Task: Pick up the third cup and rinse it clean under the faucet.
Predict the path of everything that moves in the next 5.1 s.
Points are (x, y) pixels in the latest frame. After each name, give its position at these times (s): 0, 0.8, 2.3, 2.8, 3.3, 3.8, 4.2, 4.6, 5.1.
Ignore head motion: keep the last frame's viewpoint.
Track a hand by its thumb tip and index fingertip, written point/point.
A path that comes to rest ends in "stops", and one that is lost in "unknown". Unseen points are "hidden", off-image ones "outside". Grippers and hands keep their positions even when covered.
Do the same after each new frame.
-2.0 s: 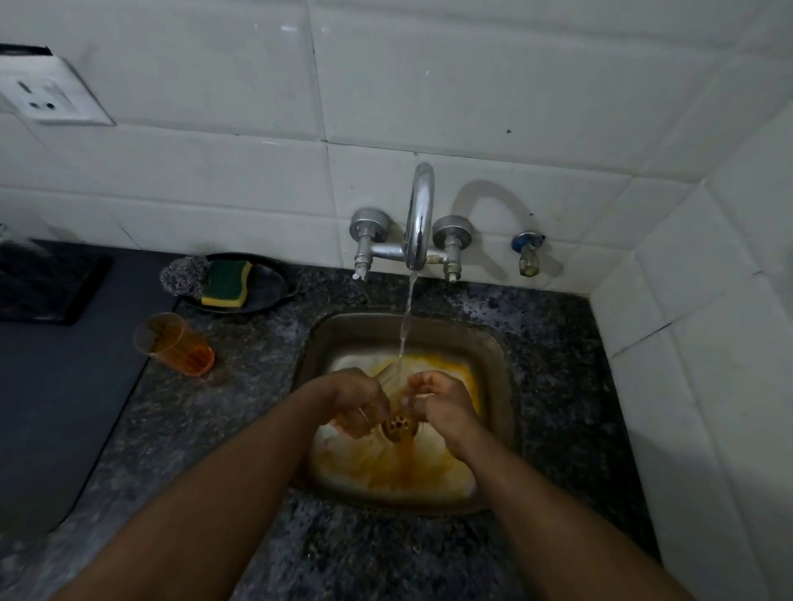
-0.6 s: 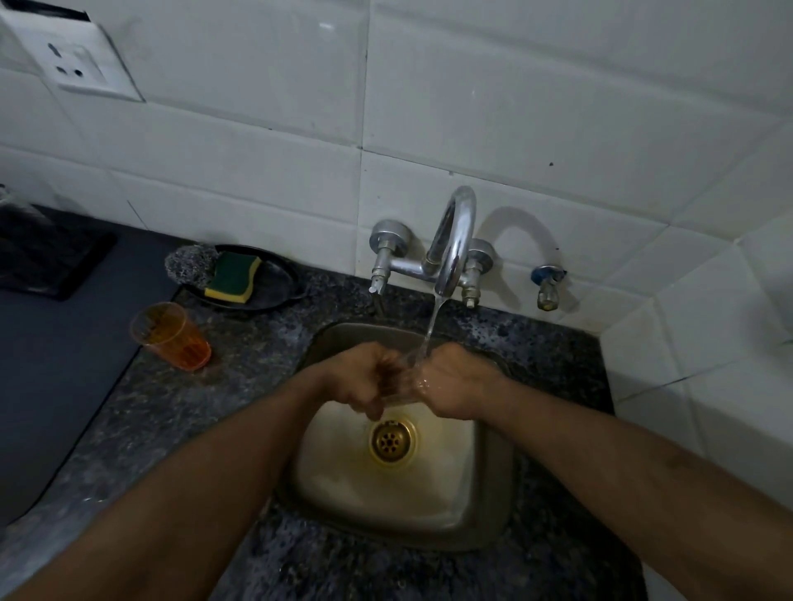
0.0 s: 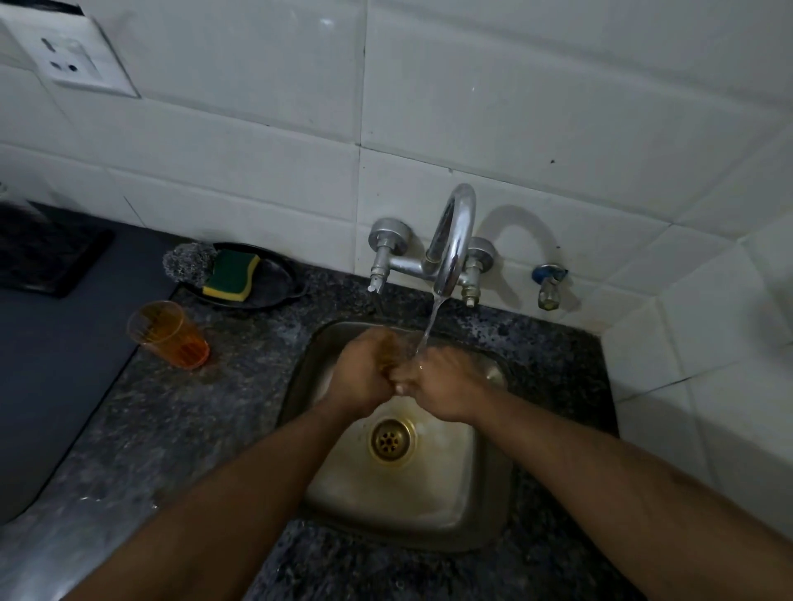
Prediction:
clear ribbed glass cup: (401, 363) (399, 366) (406, 397) (405, 380) (394, 368) (393, 380) (391, 385) (394, 384) (400, 367)
left hand: (406, 373)/(406, 352) (402, 378)/(398, 363) (411, 396)/(412, 357) (405, 362)/(417, 362) (413, 350)/(401, 343) (393, 344)/(421, 367) (407, 360)/(419, 377) (406, 362)/(425, 374) (410, 335)/(425, 357)
right hand: (399, 384)/(410, 382) (395, 391)/(401, 389) (407, 384)/(414, 357) (414, 356)/(393, 353) (410, 343)/(386, 348) (391, 359)/(403, 348) (406, 363)/(390, 367) (408, 360)/(399, 352) (395, 365)/(404, 333)

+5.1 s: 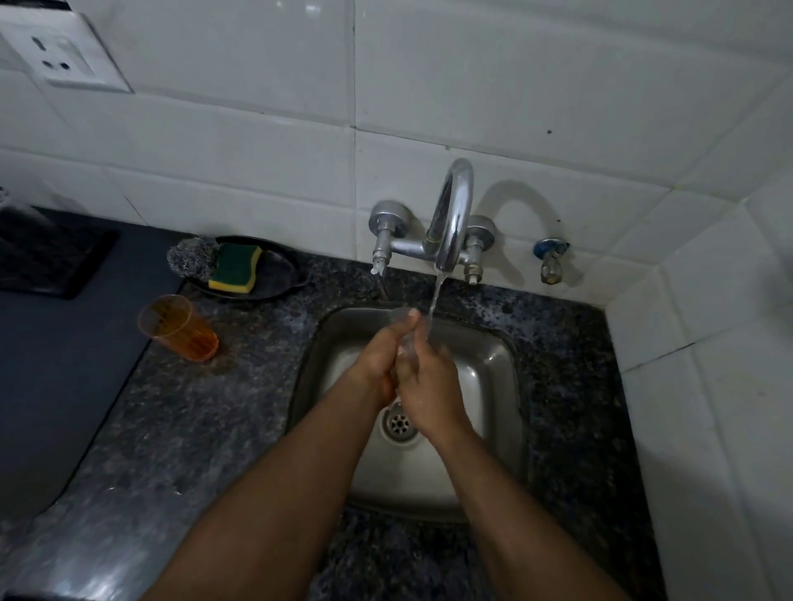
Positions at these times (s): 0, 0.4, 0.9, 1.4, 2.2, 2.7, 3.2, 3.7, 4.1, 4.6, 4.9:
clear ribbed glass cup: (406, 347) (417, 339) (409, 353) (404, 352) (413, 348) (419, 346) (419, 338) (426, 345) (406, 391) (451, 416) (418, 385)
left hand: (415, 315)/(430, 335) (407, 322)/(433, 328) (393, 332)/(421, 343) (406, 326)/(431, 345) (391, 311)/(434, 335) (408, 297)/(429, 334) (391, 282)/(372, 274) (378, 293)/(367, 282) (389, 338)/(424, 358) (422, 367)/(437, 390) (395, 369)/(415, 383)
right hand: (401, 345)/(409, 314) (431, 322)/(430, 313) (404, 348)/(412, 330) (410, 359)/(404, 341) (397, 372)/(446, 317) (393, 359)/(431, 314) (394, 372)/(431, 318) (398, 376)/(437, 317) (399, 403)/(412, 350) (412, 410)/(430, 408) (425, 390)/(425, 364)

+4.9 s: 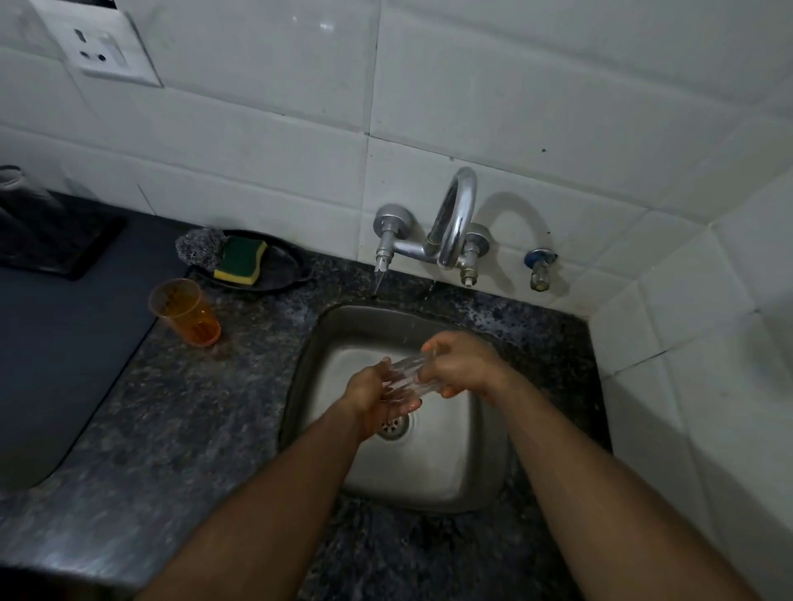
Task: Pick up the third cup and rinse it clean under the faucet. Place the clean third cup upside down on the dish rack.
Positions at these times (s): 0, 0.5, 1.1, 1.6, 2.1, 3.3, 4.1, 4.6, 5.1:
clear ribbed glass cup: (413, 377) (405, 354) (366, 358) (361, 354) (361, 358) outside (25, 210) (57, 194) (50, 192)
left hand: (391, 362)/(409, 376) (379, 354)/(394, 377) (308, 388)/(320, 343) (304, 389)/(317, 347) (301, 389)/(311, 353) outside (23, 301)/(2, 290) (62, 309)/(36, 285) (65, 307)/(33, 285)
right hand: (420, 380)/(421, 357) (392, 380)/(412, 345) (352, 372)/(371, 337) (345, 367)/(363, 333) (345, 373)/(365, 338) outside outside/(7, 182) (23, 199)/(46, 167) (19, 199)/(39, 171)

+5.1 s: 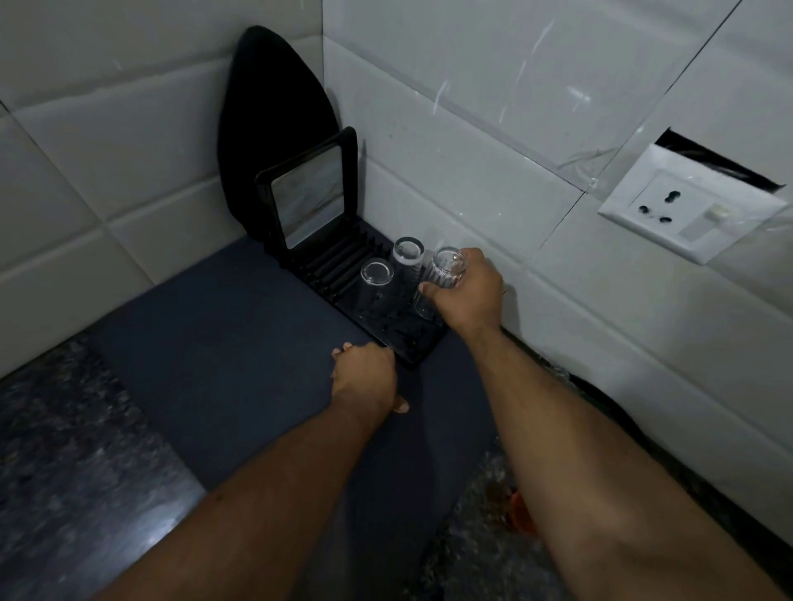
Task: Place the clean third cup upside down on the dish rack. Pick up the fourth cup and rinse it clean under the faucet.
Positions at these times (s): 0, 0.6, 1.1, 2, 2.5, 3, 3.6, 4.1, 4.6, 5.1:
orange-stained glass cup: (519, 512) (519, 512) (519, 512) (519, 512) (550, 503) outside outside outside outside outside
left hand: (405, 409)/(377, 361) (407, 410)/(374, 367) (408, 403)/(369, 349) (454, 519)/(431, 487) outside/(475, 542) outside/(516, 580) outside outside outside outside
right hand: (422, 287)/(450, 264) (423, 289)/(453, 261) (419, 296)/(446, 266) (509, 435)/(526, 404) (549, 574)/(588, 508) outside outside outside outside outside

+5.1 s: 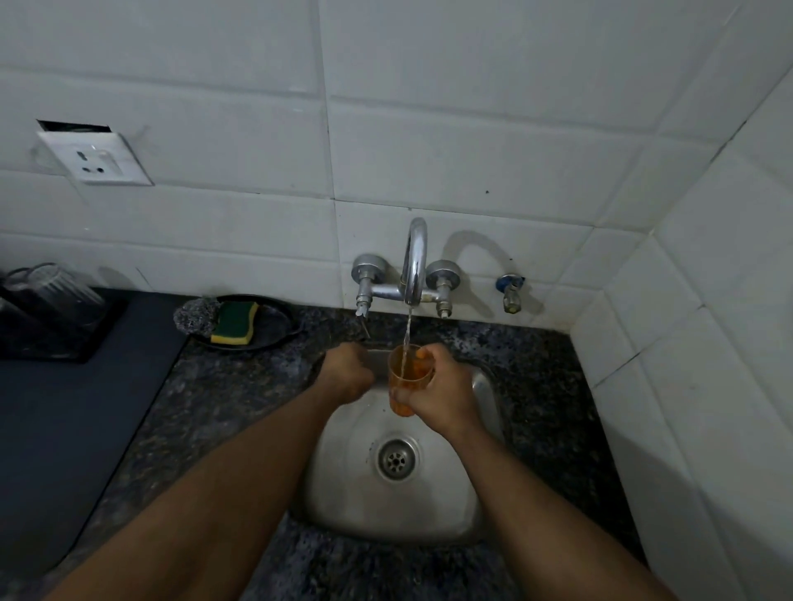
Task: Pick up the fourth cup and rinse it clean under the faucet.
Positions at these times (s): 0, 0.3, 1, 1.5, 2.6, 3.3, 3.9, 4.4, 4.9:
orange-stained glass cup: (408, 378) (397, 369) (383, 385) (389, 374) (392, 372) (391, 377) (391, 402) (387, 390) (383, 431)
left hand: (364, 379)/(370, 367) (396, 406)/(401, 367) (369, 424)/(382, 383) (399, 389)/(394, 365) (403, 385)/(395, 359) (397, 393)/(396, 360) (375, 435)/(392, 401) (379, 429)/(383, 381) (383, 415)/(376, 431)
right hand: (394, 396)/(414, 357) (384, 390)/(409, 346) (388, 402)/(388, 403) (385, 394)/(385, 394) (386, 394)/(394, 395) (384, 395)/(389, 398) (395, 414)/(400, 404) (392, 399)/(390, 395) (397, 411)/(386, 413)

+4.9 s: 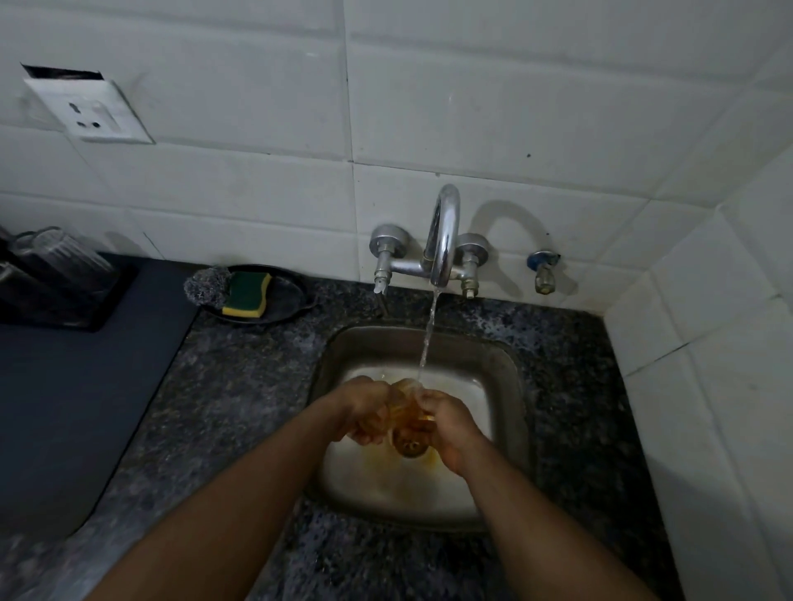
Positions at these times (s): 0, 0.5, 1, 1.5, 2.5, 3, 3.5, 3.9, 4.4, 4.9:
orange-stained glass cup: (399, 414) (409, 384) (403, 381) (401, 368) (408, 362) (408, 367) (426, 391) (428, 392) (423, 383) (433, 376)
left hand: (401, 400)/(392, 416) (406, 418)/(419, 374) (398, 425)/(412, 391) (408, 401)/(414, 363) (415, 375)/(409, 359) (418, 401)/(417, 362) (411, 422)/(429, 375) (418, 357)/(433, 355) (416, 371)/(424, 384) (398, 337)/(427, 372)
right hand: (415, 395)/(403, 397) (412, 407)/(416, 404) (406, 404)/(418, 397) (390, 384)/(417, 391) (399, 387)/(403, 388) (400, 384)/(406, 374) (415, 399)/(435, 348) (414, 406)/(414, 356) (411, 413)/(404, 334) (427, 350)/(422, 344)

